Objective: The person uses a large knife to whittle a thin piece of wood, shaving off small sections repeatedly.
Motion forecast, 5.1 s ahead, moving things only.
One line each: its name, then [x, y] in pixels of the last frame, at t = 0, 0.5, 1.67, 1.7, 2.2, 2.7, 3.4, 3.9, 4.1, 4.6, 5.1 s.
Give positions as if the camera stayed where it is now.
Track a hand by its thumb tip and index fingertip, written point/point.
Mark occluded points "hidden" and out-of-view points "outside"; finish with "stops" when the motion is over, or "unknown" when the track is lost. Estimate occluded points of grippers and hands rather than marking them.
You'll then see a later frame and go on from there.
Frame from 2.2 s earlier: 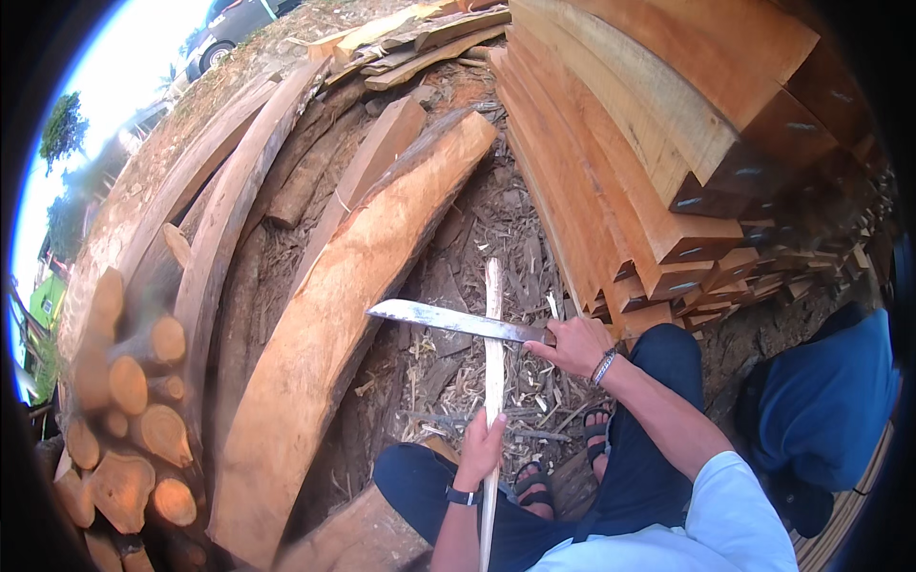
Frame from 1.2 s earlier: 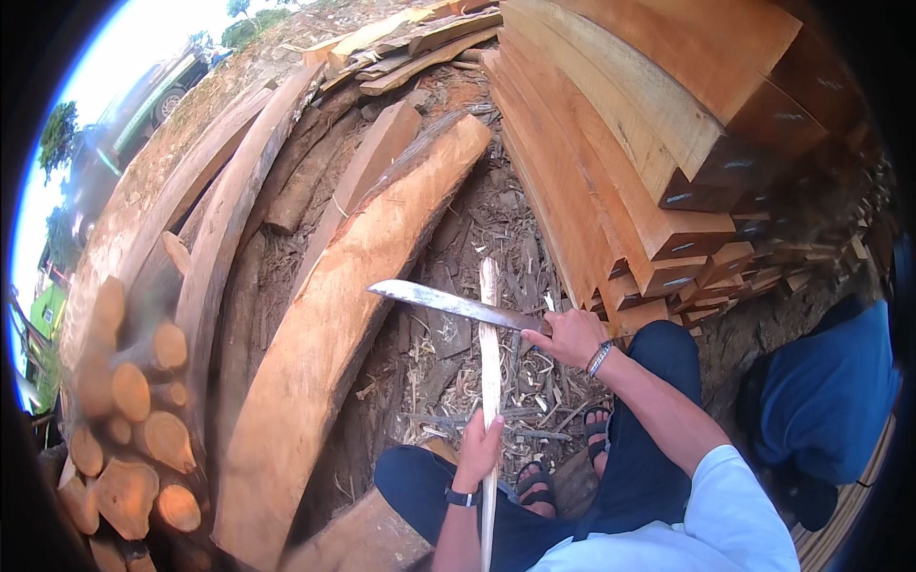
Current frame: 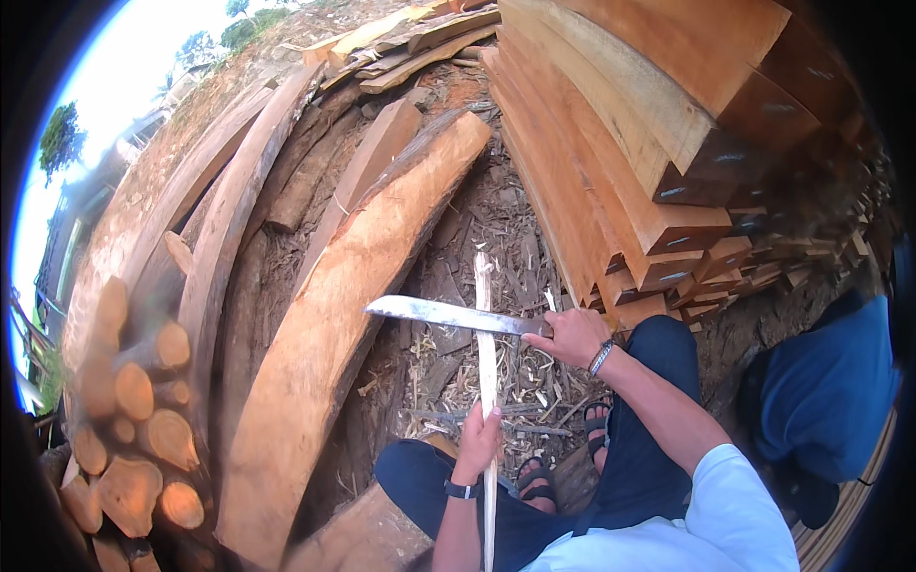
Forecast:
long steel machete: [478, 319] [488, 256] [478, 255] [478, 257] [470, 290] [461, 263] [471, 257] [465, 326] [467, 342] [469, 337] [470, 321]
thin pale wooden stick: [490, 403] [490, 408] [492, 396] [491, 395] [493, 403] [486, 410] [491, 406] [481, 414] [481, 420] [478, 425] [475, 429]
left hand: [498, 407]/[500, 413] [497, 417]/[501, 421] [507, 440]/[498, 432] [508, 439]/[498, 431] [511, 438]/[503, 432] [491, 413]/[503, 383] [479, 383]/[497, 374] [470, 381]/[492, 389] [471, 385]/[491, 398] unknown
right hand: [526, 334]/[558, 328] [538, 303]/[560, 316] [531, 308]/[559, 308] [533, 306]/[560, 308] [539, 324]/[568, 324] [532, 315]/[552, 327] [538, 310]/[557, 323] [522, 347]/[552, 341] [520, 349]/[552, 341] [522, 352]/[552, 340] [519, 340]/[549, 333]

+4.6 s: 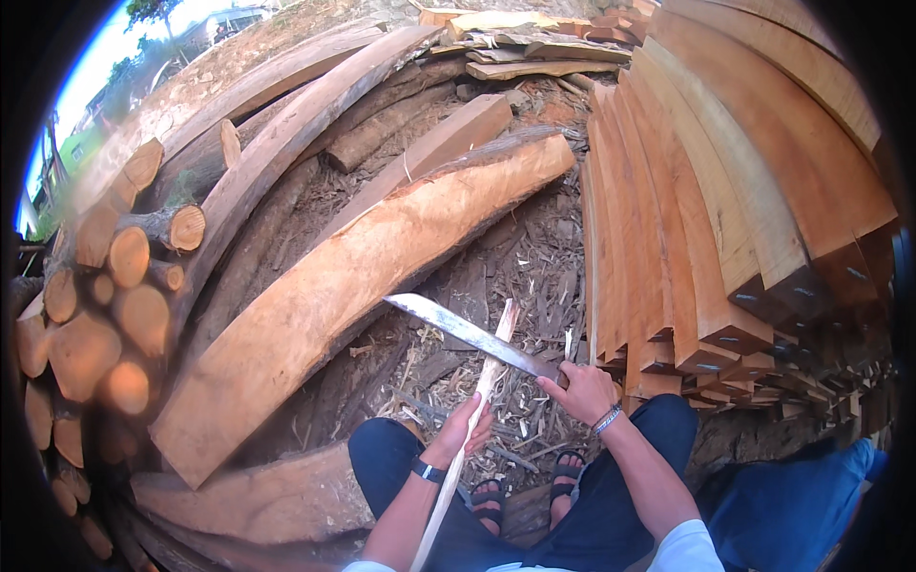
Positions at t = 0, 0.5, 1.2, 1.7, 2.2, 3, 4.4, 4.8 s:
long steel machete: [495, 346] [502, 332] [501, 342] [508, 332] [503, 347] [509, 350] [500, 338] [497, 351]

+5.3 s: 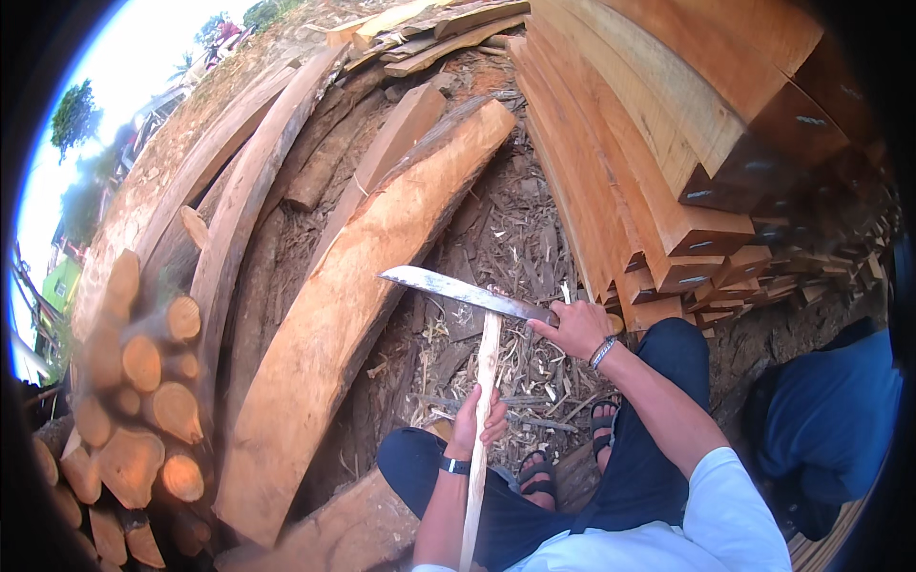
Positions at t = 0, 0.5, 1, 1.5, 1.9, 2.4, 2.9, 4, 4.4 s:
long steel machete: [488, 300] [484, 335] [482, 346] [487, 338] [485, 347] [486, 334] [483, 357] [491, 313] [490, 330]
right hand: [531, 327]/[562, 324] [528, 349]/[558, 337] [528, 359]/[559, 348] [526, 354]/[558, 351] [526, 362]/[558, 355] [526, 351]/[557, 348] [525, 361]/[555, 351] [527, 337]/[557, 332] [531, 345]/[560, 335]

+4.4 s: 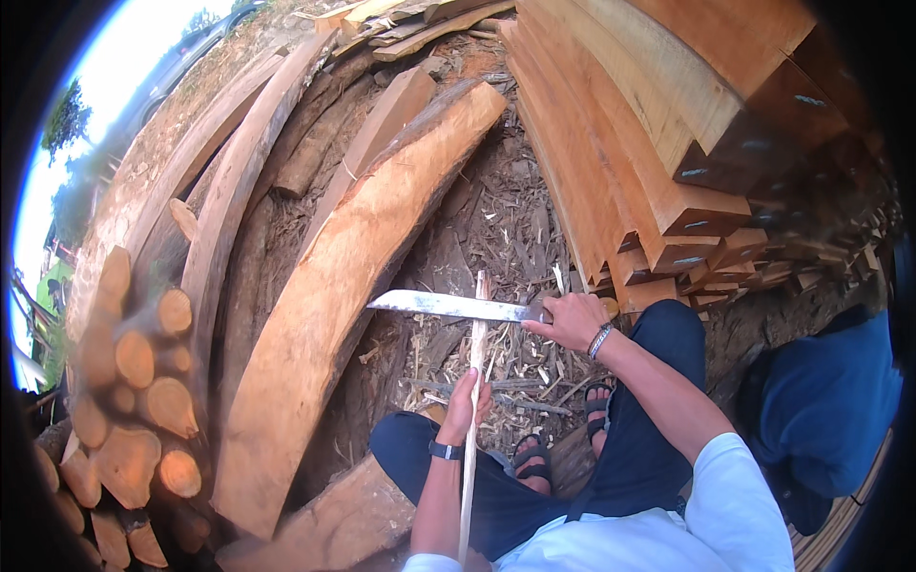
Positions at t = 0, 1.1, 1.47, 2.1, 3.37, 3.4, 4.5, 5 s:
long steel machete: [484, 310] [472, 325] [478, 316] [478, 312] [484, 290] [480, 300] [475, 259] [471, 262]
thin pale wooden stick: [474, 410] [468, 411] [469, 411] [469, 414] [469, 412] [467, 414] [490, 397] [491, 403]
left hand: [471, 368]/[480, 388] [459, 360]/[476, 379] [460, 362]/[477, 381] [462, 364]/[477, 384] [459, 365]/[478, 383] [457, 365]/[477, 384] [502, 351]/[492, 351] [507, 352]/[490, 353]
right hand: [525, 326]/[555, 316] [517, 339]/[547, 332] [519, 340]/[548, 332] [520, 335]/[550, 329] [523, 318]/[553, 313] [523, 321]/[552, 316] [528, 294]/[558, 308] [527, 296]/[557, 309]

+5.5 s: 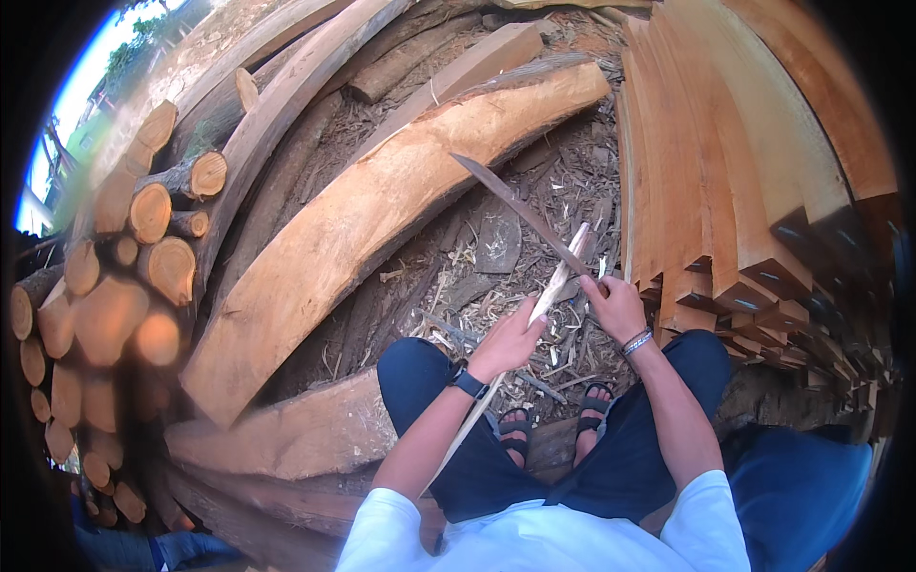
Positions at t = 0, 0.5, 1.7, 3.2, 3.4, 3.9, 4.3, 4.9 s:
long steel machete: [540, 227] [536, 252] [516, 298] [545, 264] [538, 283] [545, 267] [541, 280] [554, 260]
thin pale wooden stick: [508, 360] [490, 365] [486, 365] [488, 375] [488, 373] [486, 377] [485, 375] [476, 368]
left hand: [542, 319]/[535, 310] [508, 313]/[518, 326] [515, 317]/[513, 333] [525, 335]/[511, 336] [524, 335]/[512, 336] [521, 338]/[510, 338] [520, 340]/[509, 340] [510, 338]/[500, 340]
right hand: [582, 279]/[600, 299] [571, 292]/[597, 301] [557, 317]/[588, 317] [569, 298]/[596, 309] [569, 302]/[596, 313] [569, 299]/[596, 309] [568, 303]/[595, 313] [578, 292]/[599, 309]

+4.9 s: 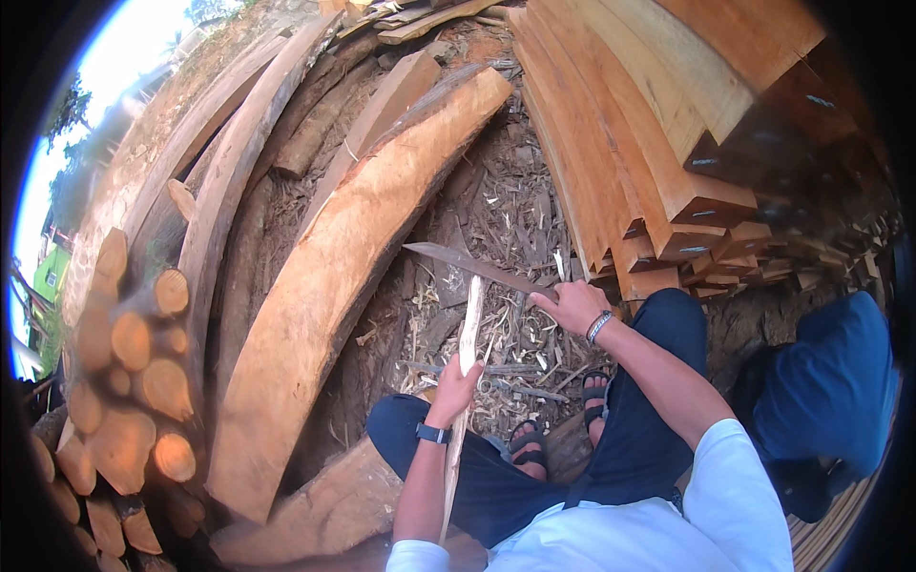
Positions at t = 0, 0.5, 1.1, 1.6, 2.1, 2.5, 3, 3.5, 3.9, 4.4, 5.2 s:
long steel machete: [501, 276] [503, 301] [500, 307] [496, 310] [478, 302] [485, 281] [476, 316] [489, 268] [479, 297] [477, 310] [478, 294]
right hand: [533, 298]/[561, 305] [527, 317]/[559, 315] [527, 318]/[562, 317] [525, 325]/[556, 322] [518, 319]/[548, 314] [520, 310]/[549, 307] [519, 323]/[548, 316] [522, 300]/[549, 300] [518, 319]/[548, 315] stops

